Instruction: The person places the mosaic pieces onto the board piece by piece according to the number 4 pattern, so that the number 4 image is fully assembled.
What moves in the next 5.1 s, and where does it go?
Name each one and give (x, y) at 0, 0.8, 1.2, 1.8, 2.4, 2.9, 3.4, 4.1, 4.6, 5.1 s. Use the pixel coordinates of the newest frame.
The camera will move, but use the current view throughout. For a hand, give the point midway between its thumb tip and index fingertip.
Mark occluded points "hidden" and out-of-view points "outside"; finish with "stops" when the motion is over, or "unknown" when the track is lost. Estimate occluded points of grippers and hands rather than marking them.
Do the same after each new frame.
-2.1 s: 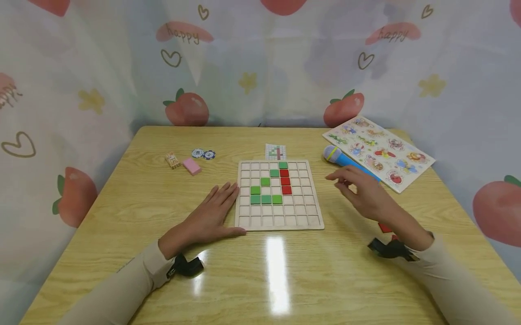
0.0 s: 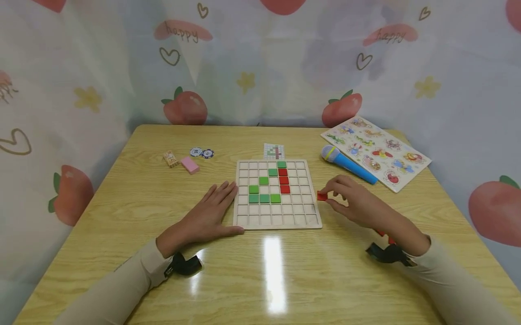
red square mosaic tile: (322, 196) (285, 197) stops
red square mosaic tile: (380, 233) (380, 233) (380, 233) (380, 233) (375, 226) (337, 210) (289, 209) stops
right hand: (328, 201) (289, 203) (311, 198) (388, 227) (379, 230) (341, 215) (291, 214) (325, 221) (395, 250) (400, 247)

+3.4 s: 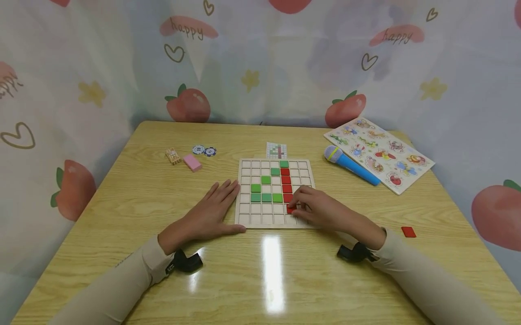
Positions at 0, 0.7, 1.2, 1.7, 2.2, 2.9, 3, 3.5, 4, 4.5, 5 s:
red square mosaic tile: (396, 244) (396, 244) (396, 244) (399, 243) (357, 224) (291, 218) stops
right hand: (293, 214) (327, 221) (398, 252) (402, 249) (359, 231) (294, 225) (293, 225) (335, 216) (412, 227) (400, 226) unknown

